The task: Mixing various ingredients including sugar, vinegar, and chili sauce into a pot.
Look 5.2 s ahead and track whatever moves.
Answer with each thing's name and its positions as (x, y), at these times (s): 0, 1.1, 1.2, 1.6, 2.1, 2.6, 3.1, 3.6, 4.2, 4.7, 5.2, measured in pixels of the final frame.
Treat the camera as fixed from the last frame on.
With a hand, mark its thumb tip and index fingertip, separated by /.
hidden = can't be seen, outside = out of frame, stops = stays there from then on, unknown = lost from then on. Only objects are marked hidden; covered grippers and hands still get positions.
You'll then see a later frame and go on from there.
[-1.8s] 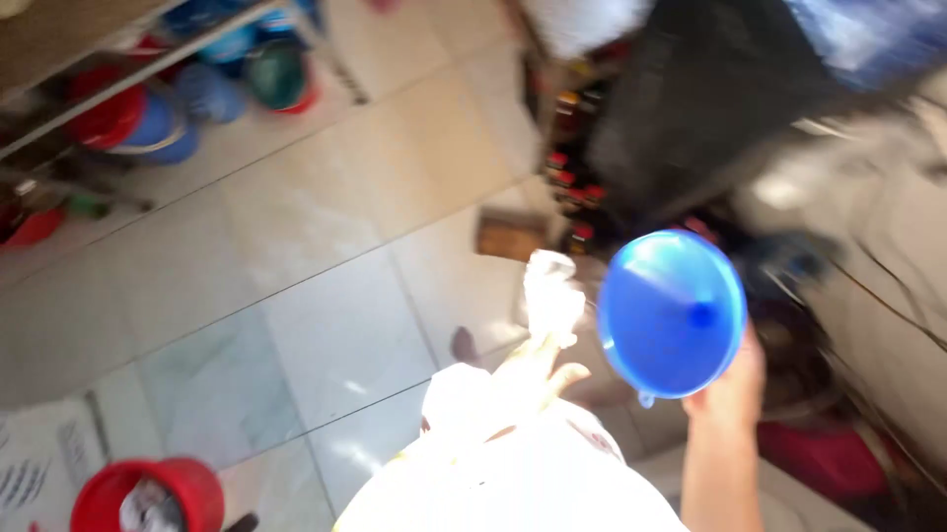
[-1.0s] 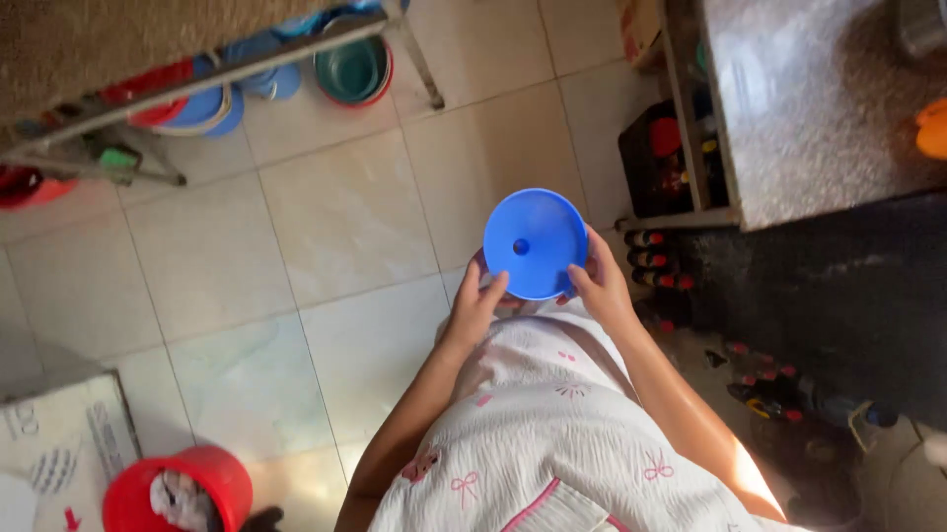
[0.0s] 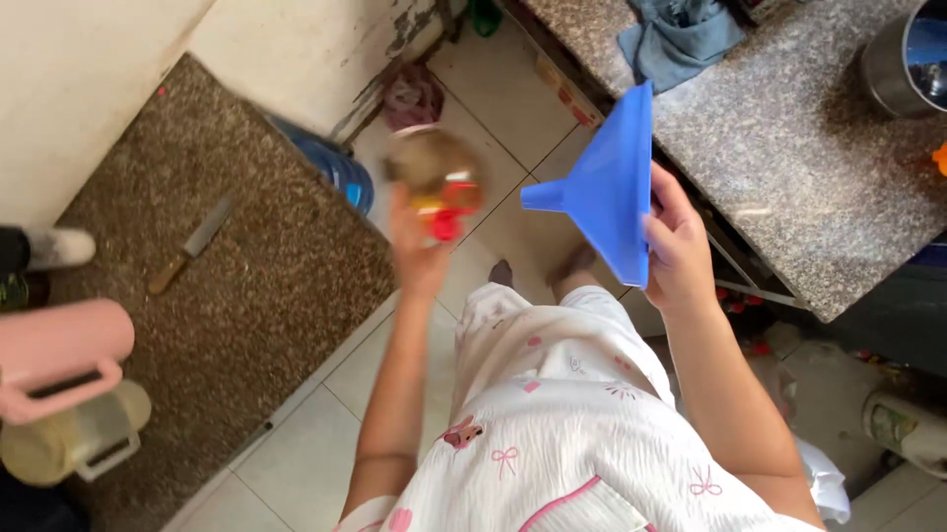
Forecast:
blue plastic funnel: (610, 188) (566, 150) (555, 155) (636, 101) outside hidden hidden hidden hidden hidden hidden
clear oil bottle with yellow handle: (436, 180) hidden hidden hidden hidden (672, 63) stops
blue-gray cloth: (681, 37) outside outside outside stops
small metal pot: (906, 62) (906, 62) (906, 62) (906, 62) (905, 79) (801, 140) stops
red jar lid: hidden hidden hidden hidden hidden hidden hidden (641, 168) (668, 205) hidden hidden
left hand: (448, 225)/(399, 199) (571, 119)/(556, 103) (577, 102)/(561, 86) (661, 64)/(651, 44) (701, 36)/(693, 14) (533, 166)/(531, 159) (512, 213)/(515, 209) (550, 174)/(554, 171) (574, 174)/(577, 157) (579, 158)/(586, 152) (590, 180)/(594, 173)
right hand: (631, 208)/(632, 166) (685, 31)/(706, 21) (660, 20)/(685, 16) (818, 26)/(818, 5) (921, 118)/(924, 129) (785, 178)/(792, 184) (626, 216)/(628, 211) (639, 177)/(658, 173) (653, 197)/(666, 192) unknown

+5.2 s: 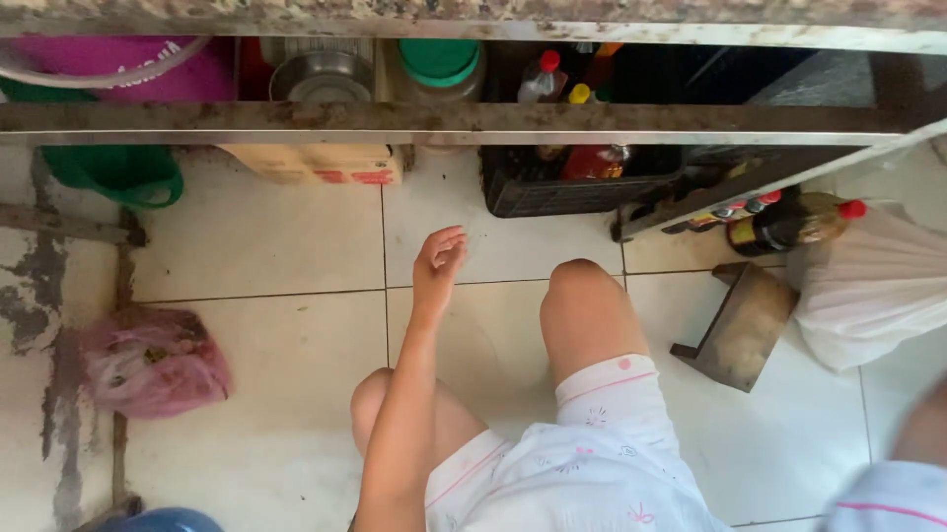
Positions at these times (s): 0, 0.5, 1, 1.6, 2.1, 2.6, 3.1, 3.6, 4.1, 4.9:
small vinegar bottle with green cap: hidden hidden hidden (521, 273) (466, 252) (456, 257) (476, 236) (524, 317) hidden hidden
large chili sauce bottle with yellow cap: (595, 161) (595, 161) (595, 161) (595, 161) (595, 161) (605, 173) (653, 168) (683, 245) outside hidden
left hand: (460, 245)/(458, 229) (474, 279)/(472, 260) (488, 278)/(478, 254) (532, 302)/(506, 260) (493, 271)/(453, 243) (492, 281)/(453, 256) (508, 263)/(468, 231) (545, 321)/(494, 289) unknown
right hand: (685, 503)/(704, 468) (597, 86)/(601, 71) (628, 108)/(644, 98) (577, 230)/(570, 210) (529, 128)/(537, 117) (591, 128)/(600, 122) (698, 186)/(675, 174) (734, 265)/(728, 258) unknown

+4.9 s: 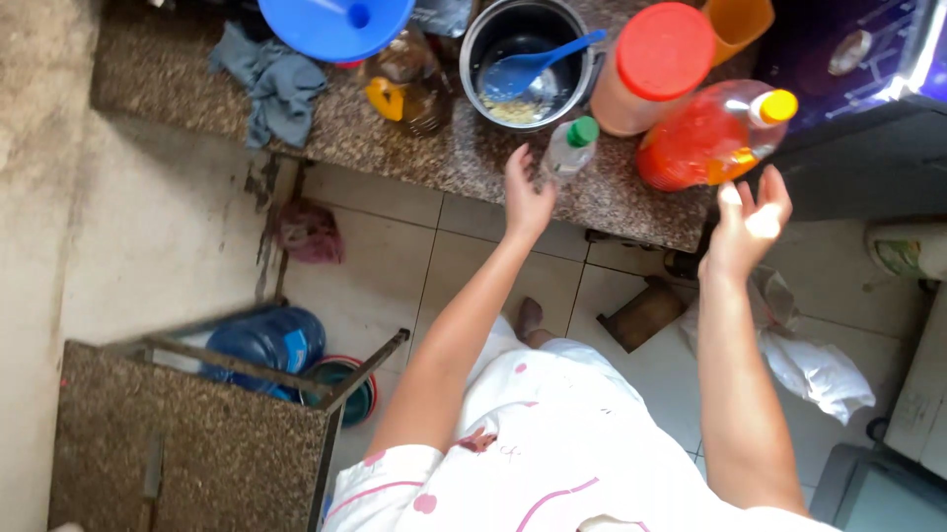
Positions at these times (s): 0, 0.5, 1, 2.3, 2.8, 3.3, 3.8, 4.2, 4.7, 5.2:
blue plastic funnel: (337, 15) (337, 15) (307, 39) outside stops
clear plastic sugar jar: (639, 86) (639, 86) (639, 86) (514, 86) (501, 117) (496, 115) (465, 125) (476, 125) (494, 124) (495, 123)
red jar lid: (664, 50) (664, 50) (653, 45) outside hidden hidden hidden hidden hidden hidden
metal spoon: hidden hidden hidden (504, 47) (504, 47) (509, 75) (494, 89) (494, 89) (508, 89) (523, 88)
small vinegar bottle with green cap: (568, 151) (568, 151) (568, 151) (568, 151) (569, 146) (571, 140) (572, 134) (673, 42) outside outside
left hand: (560, 184)/(525, 140) (393, 107)/(415, 97) (371, 144)/(380, 140) (437, 14)/(496, 30) (398, 38)/(461, 40) (395, 60)/(436, 56) (369, 80)/(420, 78) (379, 78)/(431, 78) (395, 71)/(442, 69) (401, 75)/(439, 75)
right hand: (720, 190)/(748, 176) (634, 185)/(644, 174) (596, 44)/outside (635, 48)/outside (554, 31)/(530, 9) (511, 76)/(499, 67) (572, 130)/(586, 112) (702, 34)/(713, 16) (530, 74)/(528, 52) (528, 80)/(525, 73)

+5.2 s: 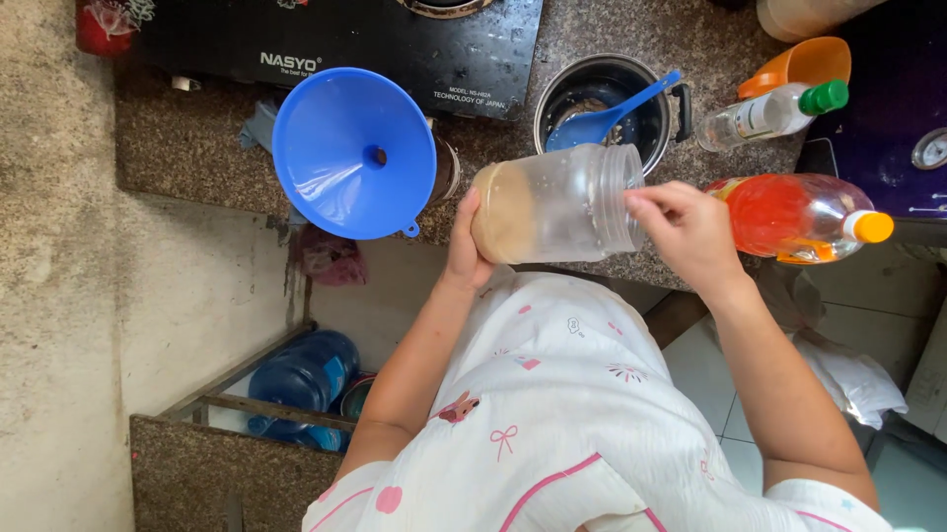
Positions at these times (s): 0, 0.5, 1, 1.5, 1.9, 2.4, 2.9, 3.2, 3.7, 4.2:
clear plastic sugar jar: (556, 205) (573, 215) (577, 216) (561, 206) (557, 208) (556, 210) (518, 195) (514, 192) (561, 210) (556, 207)
metal spoon: (607, 207) (608, 210) (610, 212) (612, 215) (605, 211) (601, 220) (645, 155) (638, 141) (616, 174) (595, 206)
left hand: (474, 190)/(506, 177) (486, 188)/(517, 164) (491, 186)/(519, 153) (483, 188)/(499, 153) (484, 191)/(495, 159) (483, 193)/(496, 161) (439, 201)/(475, 183) (426, 203)/(462, 184) (481, 192)/(499, 163) (481, 193)/(499, 165)
right hand: (621, 215)/(615, 203) (626, 195)/(620, 184) (633, 221)/(619, 207) (639, 216)/(627, 212) (632, 213)/(615, 215) (622, 215)/(606, 216) (706, 164)/(688, 161) (680, 158)/(677, 145) (622, 205)/(615, 198) (623, 207)/(605, 213)

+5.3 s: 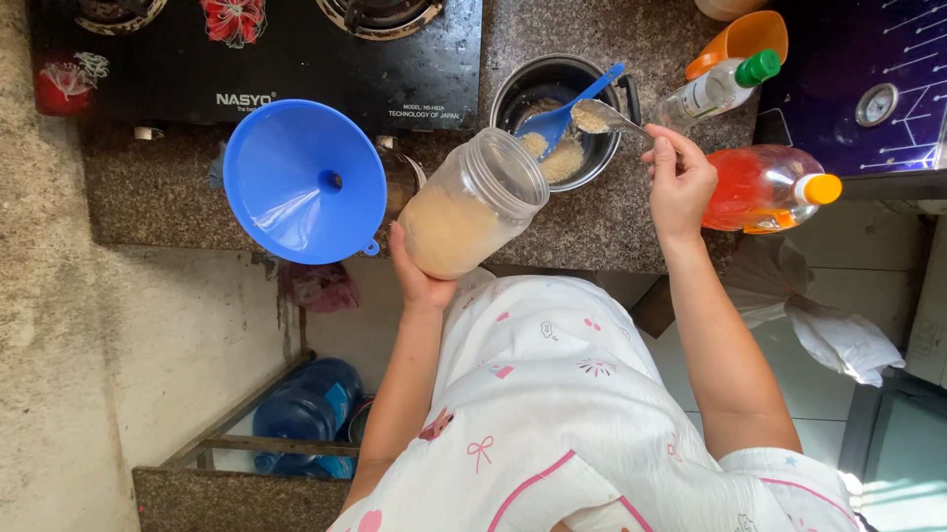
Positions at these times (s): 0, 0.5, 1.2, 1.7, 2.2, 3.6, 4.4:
clear plastic sugar jar: (473, 204) (508, 216) (565, 245) (580, 256) (535, 341) hidden hidden
red jar lid: hidden outside (691, 252) (647, 229) (578, 320) hidden hidden
metal spoon: (611, 121) (557, 196) hidden hidden hidden hidden hidden
left hand: (392, 226)/(425, 203) (423, 217)/(466, 203) (493, 208)/(546, 203) (519, 289)/(494, 232) (497, 356)/(488, 340) (580, 398)/(541, 397) (641, 261)/(637, 235)
right hand: (658, 139)/(650, 129) (696, 173)/(707, 123) (689, 320)/(763, 184) (642, 255)/(644, 180) (567, 332)/(566, 290) (557, 328)/(547, 321) (763, 120)/(766, 84)

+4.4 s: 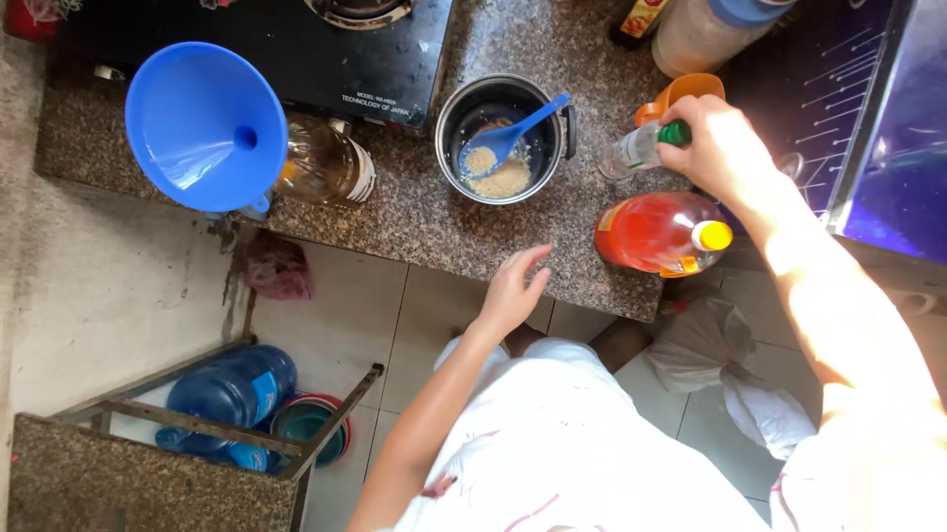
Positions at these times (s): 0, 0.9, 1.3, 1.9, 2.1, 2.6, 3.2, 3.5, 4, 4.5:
blue plastic spoon: (509, 136) (509, 136) (497, 159) (520, 175) (523, 181) stops
small vinegar bottle with green cap: (642, 148) (446, 231) (446, 211) (446, 211) (450, 216) (456, 220) stops
left hand: (546, 275)/(546, 250) (464, 262)/(431, 224) (416, 239)/(415, 203) (426, 196)/(457, 215) (435, 202)/(463, 224) (446, 213)/(467, 232) stops
right hand: (659, 157)/(664, 126) (528, 136)/(528, 130) (504, 149)/(506, 142) (570, 204)/(559, 196) (571, 209)/(559, 200) (575, 206)/(562, 198) (577, 204)/(564, 197) (576, 206)/(563, 198) (576, 203)/(561, 196) (565, 201)/(558, 194)

